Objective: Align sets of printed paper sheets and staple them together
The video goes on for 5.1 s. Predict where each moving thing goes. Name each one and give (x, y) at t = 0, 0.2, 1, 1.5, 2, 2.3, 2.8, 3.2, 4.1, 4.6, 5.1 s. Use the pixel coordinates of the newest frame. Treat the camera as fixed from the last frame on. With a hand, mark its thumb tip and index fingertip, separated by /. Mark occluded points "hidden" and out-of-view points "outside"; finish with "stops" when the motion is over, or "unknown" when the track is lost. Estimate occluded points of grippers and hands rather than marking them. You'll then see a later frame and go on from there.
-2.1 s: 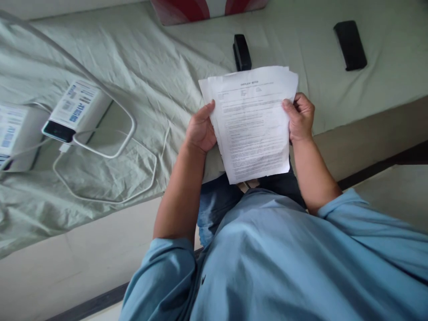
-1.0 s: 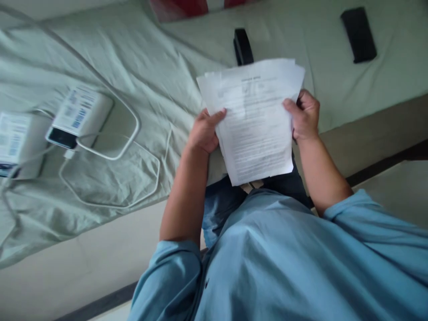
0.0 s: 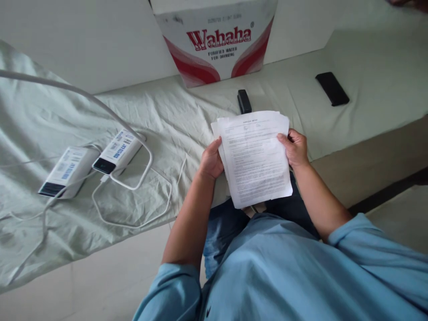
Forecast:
stack of printed white paper sheets: (255, 159) (254, 158) (258, 162) (256, 162) (255, 163) (253, 165) (251, 166) (259, 169) (256, 158) (255, 154) (255, 153)
left hand: (222, 136)/(230, 135) (221, 134)/(227, 137) (224, 134)/(231, 142) (229, 138)/(232, 144) (230, 140)/(234, 147) (229, 138)/(231, 146) (227, 138)/(233, 148) (231, 131)/(231, 133) (229, 115)/(230, 115) (228, 115)/(230, 117) (231, 119)/(230, 112)
right hand: (276, 135)/(280, 140) (278, 135)/(281, 137) (279, 134)/(282, 138) (276, 135)/(279, 141) (280, 124)/(278, 126) (275, 129)/(276, 119) (255, 128)/(252, 132) (256, 127)/(261, 134) (254, 114)/(254, 121) (255, 114)/(241, 112) (262, 110)/(249, 106)

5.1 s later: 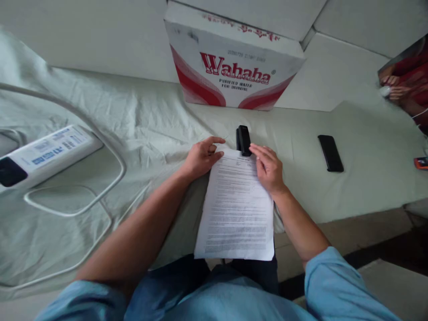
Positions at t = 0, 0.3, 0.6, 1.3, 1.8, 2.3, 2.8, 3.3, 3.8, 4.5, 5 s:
stack of printed white paper sheets: (237, 203) (227, 210) (234, 186) (241, 177) (254, 170) (257, 179) (252, 177) (250, 178) (249, 178) stops
left hand: (224, 155)/(226, 146) (220, 160)/(215, 151) (213, 137)/(201, 131) (213, 135)/(221, 146) (214, 134)/(222, 146) (218, 137)/(223, 146) (216, 137)/(232, 148) (222, 142)/(230, 151) (216, 134)/(227, 147) (210, 131)/(229, 142) (207, 130)/(232, 146)
right hand: (259, 157)/(248, 149) (276, 150)/(268, 151) (277, 163)/(258, 158) (266, 154)/(269, 148) (287, 144)/(284, 144) (288, 146)/(280, 146) (277, 148)/(276, 147) (275, 148)/(274, 147) (274, 149)/(272, 148) (279, 148)/(283, 149) (276, 149)/(281, 150)

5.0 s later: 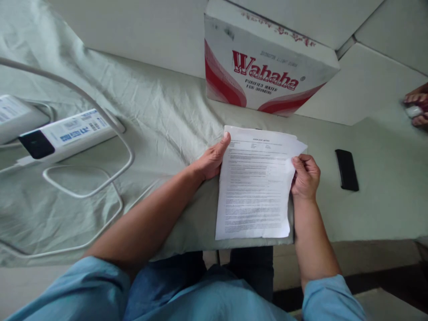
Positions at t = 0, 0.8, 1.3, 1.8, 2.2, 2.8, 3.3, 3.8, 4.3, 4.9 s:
stack of printed white paper sheets: (257, 184) (257, 186) (258, 194) (257, 202) (253, 208) (253, 213) (248, 206) (249, 205) (259, 230) (252, 181)
left hand: (227, 128)/(247, 147) (239, 141)/(238, 156) (243, 148)/(242, 164) (244, 146)/(243, 150) (243, 153)/(241, 158) (239, 157)/(240, 158) (230, 153)/(253, 144) (234, 159)/(258, 156) (236, 145)/(240, 135) (241, 152)/(235, 153)
right hand: (292, 158)/(296, 159) (294, 158)/(300, 150) (297, 158)/(287, 156) (284, 162)/(281, 165) (282, 163)/(284, 169) (278, 165)/(279, 170) (279, 162)/(278, 167) (280, 161)/(279, 166) (272, 174)/(273, 178) (299, 156)/(292, 158)

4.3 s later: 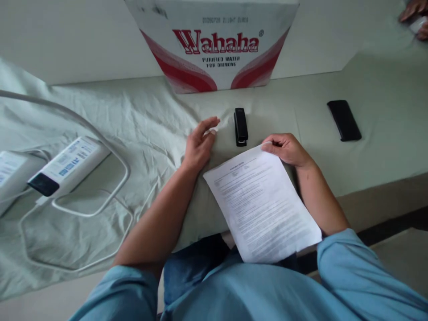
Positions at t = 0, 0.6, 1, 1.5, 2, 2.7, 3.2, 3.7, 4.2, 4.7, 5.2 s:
stack of printed white paper sheets: (261, 203) (244, 161) (239, 147) (256, 141) (268, 141) (249, 147) (248, 155) (247, 155) stops
left hand: (217, 130)/(218, 119) (222, 135)/(218, 138) (197, 118)/(217, 123) (202, 120)/(224, 128) (204, 121)/(227, 131) (197, 115)/(222, 121) (209, 126)/(218, 130) (211, 124)/(217, 131) (203, 119)/(215, 128) stops
right hand: (259, 147)/(263, 152) (282, 120)/(280, 125) (265, 131)/(266, 133) (284, 120)/(281, 118) (302, 115)/(291, 115) (275, 124)/(272, 124) (271, 128)/(273, 134) (274, 132)/(275, 136) (273, 132)/(278, 138) (271, 126)/(276, 132) (280, 121)/(285, 128)

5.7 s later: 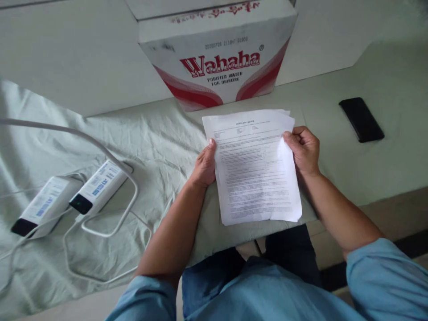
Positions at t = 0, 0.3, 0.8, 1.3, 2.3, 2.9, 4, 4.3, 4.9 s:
stack of printed white paper sheets: (255, 167) (255, 167) (255, 167) (256, 171) (251, 174) (253, 180) (261, 206) (264, 206) (261, 198)
left hand: (212, 136)/(226, 140) (212, 137)/(226, 139) (212, 137)/(224, 141) (213, 136)/(227, 142) (219, 140)/(227, 152) (214, 139)/(229, 149) (237, 156)/(235, 162) (235, 156)/(236, 159) (223, 152)/(232, 134)
right hand: (282, 132)/(289, 138) (283, 131)/(290, 137) (282, 133)/(288, 138) (281, 134)/(287, 139) (282, 130)/(286, 140) (278, 135)/(281, 146) (271, 151)/(274, 153) (271, 150)/(274, 153) (272, 144)/(271, 147)

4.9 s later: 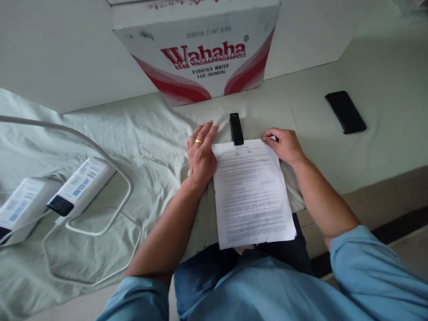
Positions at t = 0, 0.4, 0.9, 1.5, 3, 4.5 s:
stack of printed white paper sheets: (251, 192) (251, 191) (247, 192) (244, 185) (243, 160) (248, 168)
left hand: (212, 147)/(220, 128) (217, 156)/(238, 136) (222, 152)/(238, 136) (199, 133)/(211, 148) (201, 135)/(214, 138) (199, 132)/(210, 138)
right hand: (261, 138)/(261, 141) (262, 137)/(260, 141) (259, 144)/(261, 145) (261, 137)/(264, 138) (270, 120)/(272, 125) (268, 128)/(274, 136)

